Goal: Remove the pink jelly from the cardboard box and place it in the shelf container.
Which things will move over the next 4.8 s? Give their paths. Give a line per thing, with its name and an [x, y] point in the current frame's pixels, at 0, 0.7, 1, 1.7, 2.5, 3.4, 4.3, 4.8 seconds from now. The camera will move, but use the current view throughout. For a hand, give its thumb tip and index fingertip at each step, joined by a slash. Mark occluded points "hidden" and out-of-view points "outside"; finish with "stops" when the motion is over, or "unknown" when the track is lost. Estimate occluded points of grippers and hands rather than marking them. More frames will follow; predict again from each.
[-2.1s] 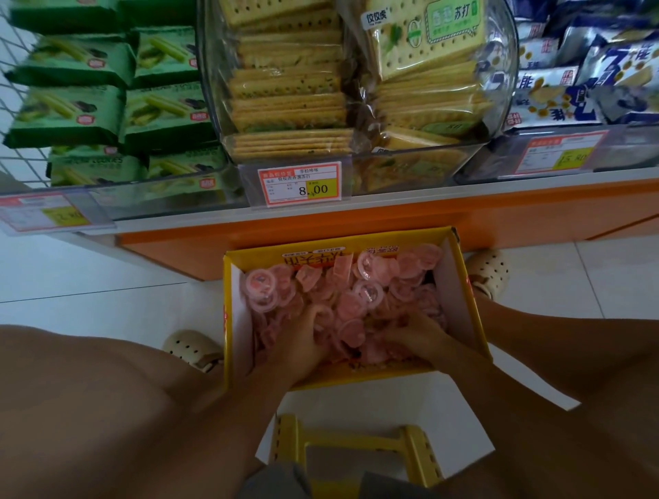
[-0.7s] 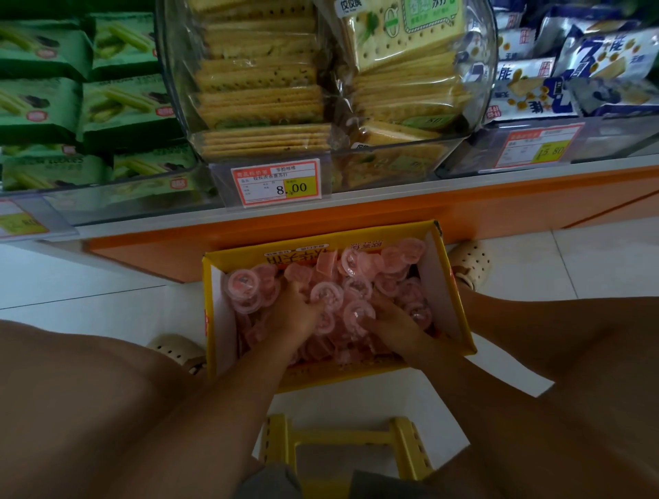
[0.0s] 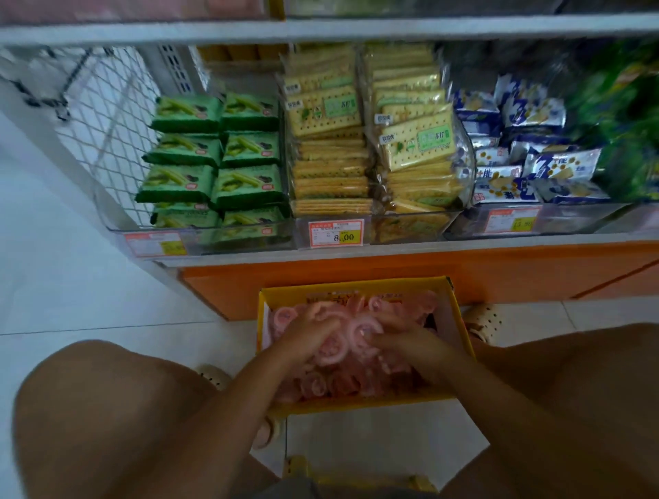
pink jelly cups: [331, 341] hidden outside outside outside outside outside hidden
pink jelly cups: [364, 335] hidden outside outside hidden hidden hidden hidden

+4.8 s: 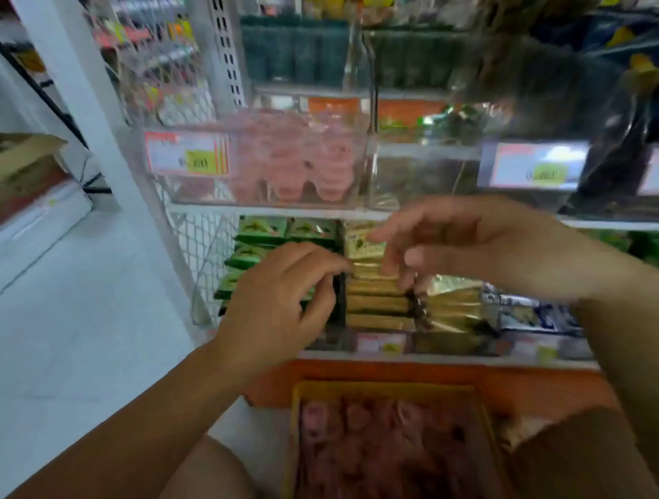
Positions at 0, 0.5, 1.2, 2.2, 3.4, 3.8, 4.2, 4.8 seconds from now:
pink jelly cups: hidden hidden hidden [367, 438] [373, 458] [367, 442] [333, 356] [173, 141]
pink jelly cups: hidden hidden hidden hidden [400, 450] [403, 438] [379, 339] [245, 71]
left hand: [328, 273]/[347, 260] [348, 479]/[348, 447] [388, 431]/[379, 408] [370, 457]/[369, 431] [383, 462]/[388, 437] [381, 453]/[387, 410] [357, 371]/[373, 301] [206, 169]/[201, 75]
right hand: [398, 256]/[372, 241] [429, 479]/[428, 456] [406, 434]/[401, 412] [400, 452]/[394, 424] [391, 434]/[388, 435] [393, 417]/[385, 414] [376, 327]/[375, 338] [220, 59]/[229, 55]

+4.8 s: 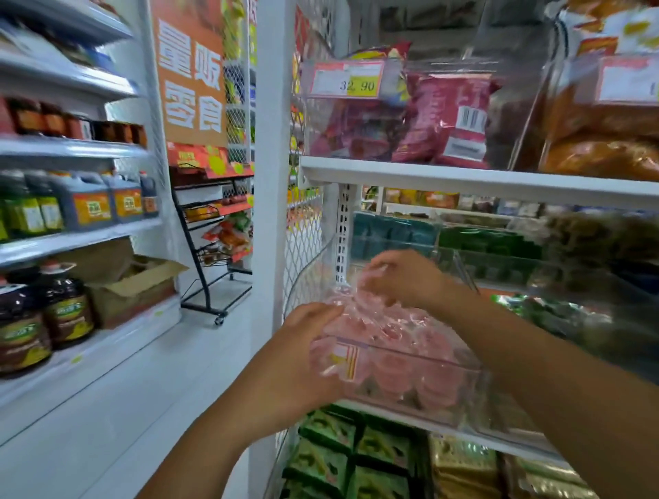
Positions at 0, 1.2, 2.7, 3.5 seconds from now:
pink jelly cups: [327, 353] [294, 361] [357, 291] [374, 310]
pink jelly cups: [373, 286] [365, 306] [398, 311] [417, 294]
left hand: [350, 383]/[354, 304] [304, 397]/[330, 326] [354, 293]/[359, 278] [380, 321]/[387, 288]
right hand: [358, 279]/[362, 272] [350, 300]/[354, 297] [404, 308]/[388, 300] [413, 269]/[405, 276]

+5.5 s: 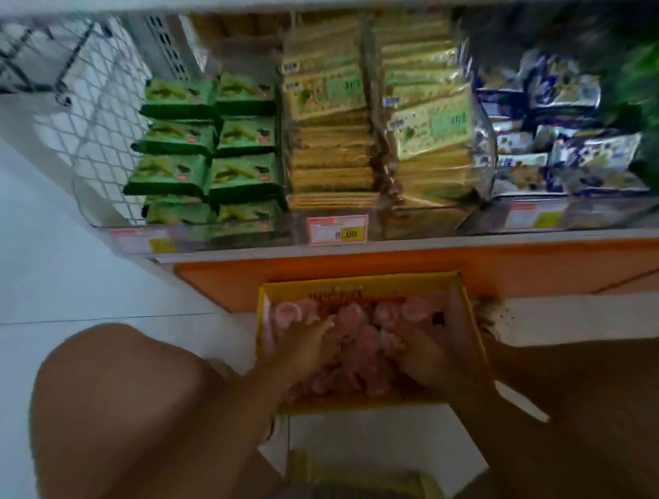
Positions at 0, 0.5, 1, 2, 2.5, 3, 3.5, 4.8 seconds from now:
pink jelly cups: hidden hidden hidden [348, 382] [352, 361] [277, 204] hidden outside
pink jelly cups: hidden hidden hidden [385, 358] [383, 345] [360, 231] hidden outside
left hand: [334, 344]/[336, 324] [331, 360]/[335, 319] [337, 360]/[336, 350] [342, 387]/[346, 377] [355, 362]/[361, 347] [287, 189]/[294, 147] unknown

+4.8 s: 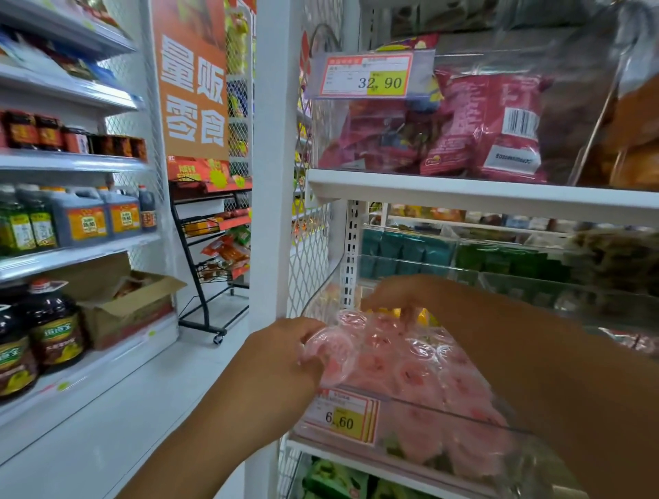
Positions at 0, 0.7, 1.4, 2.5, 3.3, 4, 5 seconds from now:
pink jelly cups: [331, 356] [379, 299] [371, 323] [385, 335] [387, 335] hidden hidden
left hand: [325, 341]/[343, 334] [373, 295]/[363, 276] [376, 337]/[383, 289] [389, 344]/[394, 300] [384, 343]/[390, 304] outside outside
right hand: [361, 308]/[375, 311] [386, 296]/[376, 294] [429, 329]/[407, 323] [451, 322]/[441, 319] [459, 331]/[436, 322] unknown

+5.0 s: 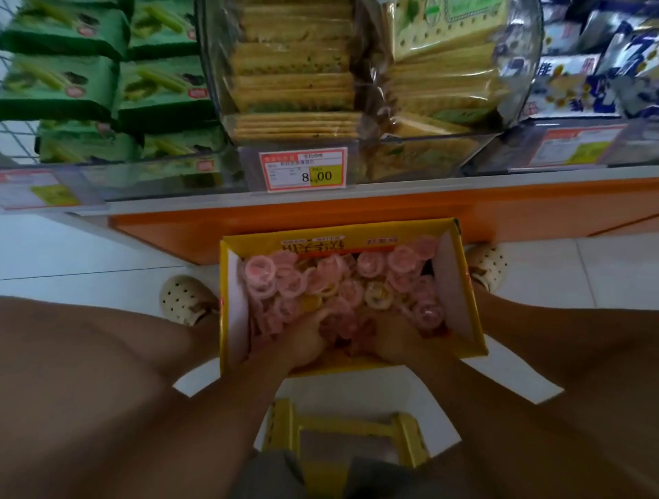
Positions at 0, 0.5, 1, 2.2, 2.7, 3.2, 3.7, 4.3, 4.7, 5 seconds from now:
pink jelly cups: hidden hidden [335, 314] [330, 306] [268, 273] hidden hidden hidden hidden hidden
pink jelly cup: hidden hidden hidden [361, 306] [328, 270] hidden hidden hidden hidden hidden
left hand: [338, 336]/[345, 316] [360, 340]/[356, 324] [338, 323]/[327, 307] [350, 310]/[346, 290] [287, 271]/[295, 257] unknown
right hand: [352, 343]/[353, 327] [406, 317]/[409, 315] [383, 325]/[387, 315] [358, 314]/[337, 304] [312, 294]/[314, 249] unknown

